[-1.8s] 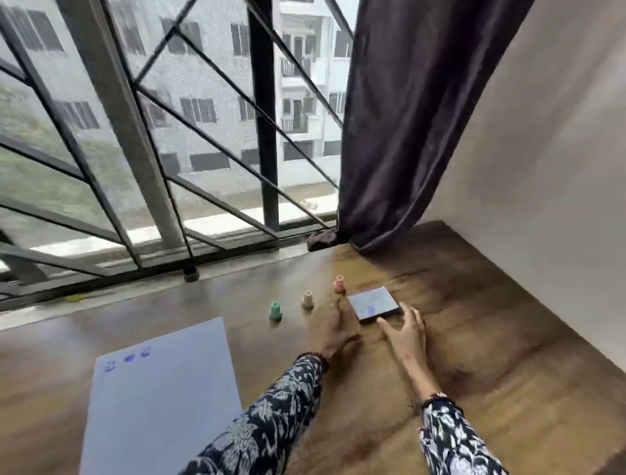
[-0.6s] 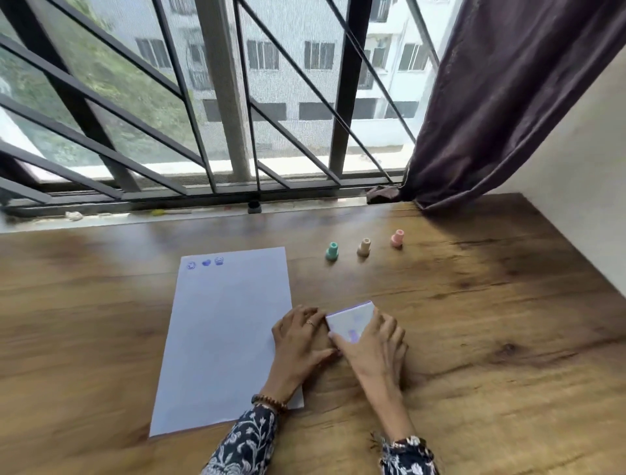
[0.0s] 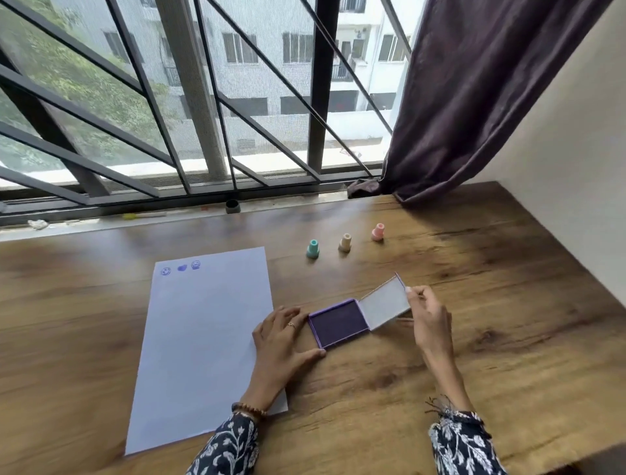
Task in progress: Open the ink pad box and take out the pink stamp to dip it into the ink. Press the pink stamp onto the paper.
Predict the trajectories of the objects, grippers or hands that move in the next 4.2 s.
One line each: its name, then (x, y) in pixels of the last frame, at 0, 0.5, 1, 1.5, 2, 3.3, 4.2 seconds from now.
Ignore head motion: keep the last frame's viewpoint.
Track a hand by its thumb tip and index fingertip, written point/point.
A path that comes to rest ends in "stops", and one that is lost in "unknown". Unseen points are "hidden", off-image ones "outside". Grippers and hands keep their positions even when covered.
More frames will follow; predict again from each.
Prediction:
purple ink pad: (338, 323) (339, 326) (339, 326) (339, 326) (339, 326) (326, 328) (337, 326)
pink stamp: (379, 232) (379, 232) (382, 232) (362, 289) (358, 311) (333, 326) (203, 263)
stamp cap with yellow smiley: hidden hidden hidden (353, 290) (298, 297) hidden (291, 302)
left hand: (326, 348)/(310, 308) (322, 302)/(317, 290) (353, 255)/(355, 254) (356, 288)/(358, 279) (303, 299)/(304, 283) (325, 349)/(314, 305) (153, 304)/(147, 274)
right hand: (406, 289)/(401, 299) (404, 274)/(406, 279) (375, 231)/(378, 229) (359, 291)/(353, 285) (367, 314)/(361, 306) (336, 319)/(334, 316) (197, 263)/(201, 262)

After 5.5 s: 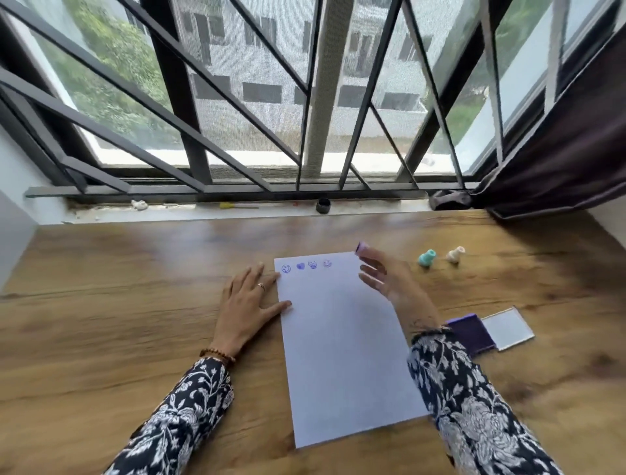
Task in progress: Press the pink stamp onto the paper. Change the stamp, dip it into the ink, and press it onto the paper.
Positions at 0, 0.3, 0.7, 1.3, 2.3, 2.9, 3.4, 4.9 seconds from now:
pink stamp: (363, 250) (452, 292) (473, 308) (469, 294) (493, 253) (488, 253) stops
beige stamp: (456, 255) (456, 255) (456, 255) (456, 255) (455, 256) (483, 284) (497, 324) (464, 332)
stamp cap with yellow smiley: (419, 310) (419, 310) (419, 309) (461, 295) hidden hidden hidden hidden
stamp cap with red heart: hidden hidden hidden hidden hidden hidden (484, 322) (414, 321)
left hand: (287, 302)/(277, 271) (346, 305)/(343, 284) (425, 315)/(426, 304) (460, 294)/(465, 291) (462, 259)/(450, 247) (482, 293)/(479, 285) (494, 334)/(491, 325) (432, 343)/(417, 310)
right hand: (361, 247)/(358, 252) (458, 295)/(451, 293) (479, 308)/(474, 303) (474, 304)/(484, 290) (497, 252)/(501, 238) (491, 280)/(491, 267) (503, 322)/(497, 316) (460, 332)/(461, 331)

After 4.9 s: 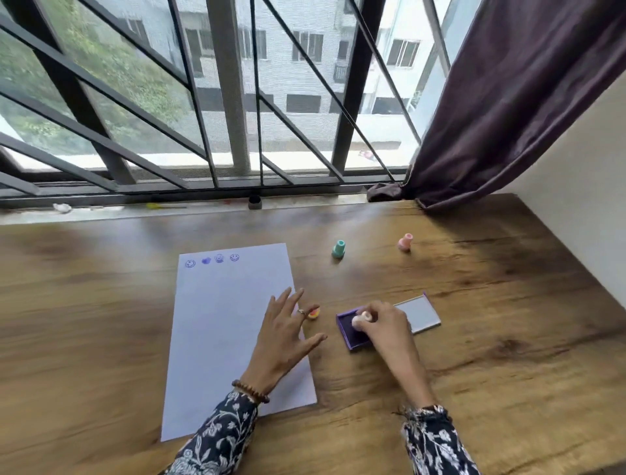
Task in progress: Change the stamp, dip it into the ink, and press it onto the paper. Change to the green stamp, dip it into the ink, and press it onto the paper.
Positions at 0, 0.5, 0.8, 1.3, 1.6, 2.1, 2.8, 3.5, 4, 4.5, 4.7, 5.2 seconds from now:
beige stamp: (362, 319) (256, 260) (249, 252) (245, 254) (275, 236) (339, 299) (349, 288) (358, 258) (375, 247) stops
green stamp: (338, 249) (338, 249) (338, 249) (338, 249) (338, 249) (338, 249) (338, 249) (338, 249) (341, 250) (360, 273) (365, 287) (381, 321)
stamp cap with red heart: (313, 313) (313, 313) (313, 313) (313, 313) (313, 313) (312, 310) (337, 289) hidden hidden hidden hidden hidden
green stamp cap: hidden hidden hidden hidden hidden hidden hidden hidden hidden (352, 275) (352, 287) (321, 314)
left hand: (326, 331)/(316, 300) (191, 298)/(179, 268) (190, 299)/(178, 267) (189, 298)/(177, 267) (187, 287)/(175, 262) (311, 309)/(314, 299) (337, 289)/(342, 283) (351, 266)/(350, 258) (343, 255)/(342, 243) (358, 286)/(360, 258) (358, 297)/(358, 263) (324, 324)/(326, 302)
right hand: (355, 320)/(358, 319) (254, 258)/(253, 256) (246, 250)/(250, 245) (247, 250)/(246, 247) (266, 233)/(271, 230) (343, 303)/(340, 294) (353, 298)/(355, 281) (362, 258)/(363, 247) (377, 243)/(374, 229) (363, 271)/(360, 257) (375, 275)/(364, 279) (387, 318)/(385, 313)

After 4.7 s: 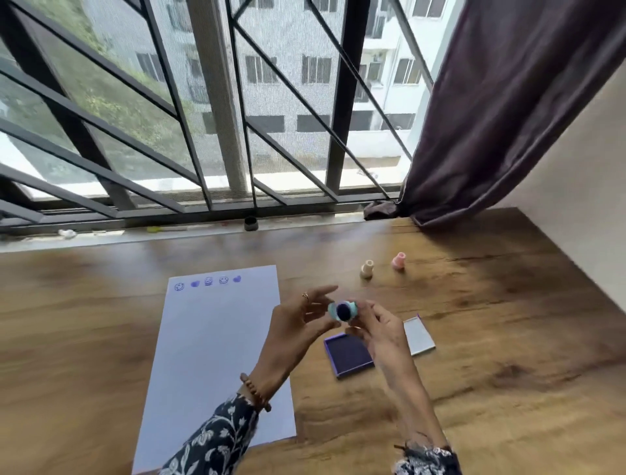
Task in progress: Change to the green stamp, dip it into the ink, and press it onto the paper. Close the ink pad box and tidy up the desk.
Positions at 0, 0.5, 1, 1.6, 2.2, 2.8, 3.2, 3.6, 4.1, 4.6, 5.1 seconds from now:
green stamp: (345, 311) (367, 346) (374, 304) (347, 334) (248, 279) (246, 276) (245, 275) (299, 296) (346, 337) (331, 341) (329, 325)
green stamp cap: (333, 311) (308, 338) (308, 339) (308, 339) (308, 339) (308, 339) (308, 339) (308, 339) (310, 340) (322, 342) (319, 325)
left hand: (339, 321)/(338, 287) (310, 349)/(312, 326) (340, 367)/(331, 328) (287, 341)/(277, 300) (170, 327)/(159, 295) (171, 329)/(161, 297) (172, 329)/(161, 298) (190, 324)/(184, 291) (309, 343)/(313, 329) (321, 353)/(325, 321) (319, 331)/(312, 296)
right hand: (356, 299)/(344, 303) (374, 342)/(371, 338) (370, 305)/(371, 294) (340, 335)/(345, 328) (243, 281)/(246, 275) (245, 275)/(248, 269) (248, 274)/(249, 270) (298, 298)/(296, 291) (348, 341)/(347, 328) (337, 344)/(331, 329) (335, 332)/(331, 314)

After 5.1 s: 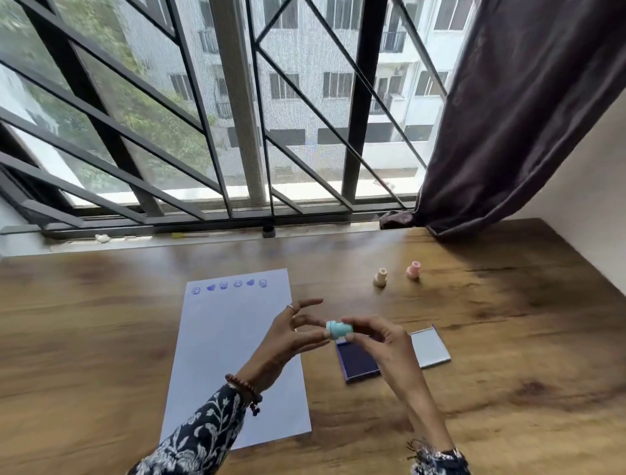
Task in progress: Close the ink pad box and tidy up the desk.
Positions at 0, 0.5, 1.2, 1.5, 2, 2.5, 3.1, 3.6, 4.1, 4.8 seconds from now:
white ink pad lid: (427, 348) (427, 348) (427, 348) (416, 350) (415, 344) (372, 356) (368, 357) (366, 368) (372, 367) (368, 359)
green stamp: (339, 330) (339, 302) (340, 278) stops
left hand: (330, 335)/(324, 301) (332, 310)/(329, 285) (332, 312)/(322, 283) (353, 385)/(335, 327) (346, 376)/(334, 333) (345, 378)/(331, 334) (341, 374)/(332, 335) (337, 364)/(332, 335) (329, 358)/(334, 333) (330, 358)/(338, 334)
right hand: (345, 337)/(341, 319) (343, 300)/(341, 292) (362, 289)/(361, 279) (426, 353)/(435, 342) (429, 348)/(439, 337) (352, 376)/(349, 369) (348, 369)/(376, 342) (344, 389)/(376, 360) (351, 386)/(383, 361) (347, 372)/(378, 346)

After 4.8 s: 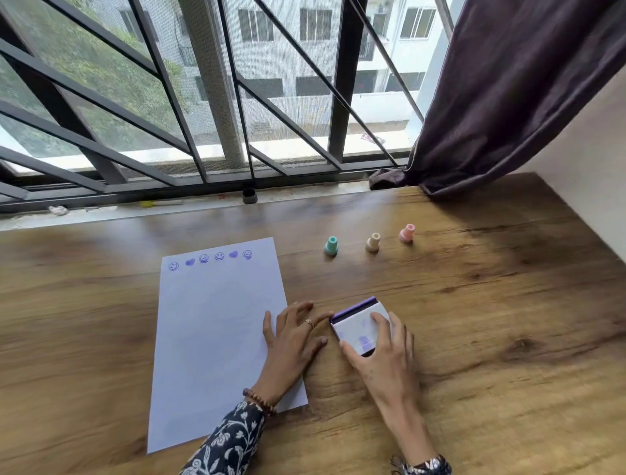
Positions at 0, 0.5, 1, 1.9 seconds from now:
purple ink pad: (360, 324) (361, 325) (394, 295) (434, 259)
white ink pad lid: (364, 329) (360, 323) (394, 292) (433, 256)
left hand: (324, 329)/(331, 305) (325, 328)/(328, 306) (376, 310)/(374, 302) (277, 320)/(282, 301)
right hand: (342, 342)/(373, 314) (356, 336)/(375, 310) (418, 304)/(418, 293) (335, 314)/(336, 300)

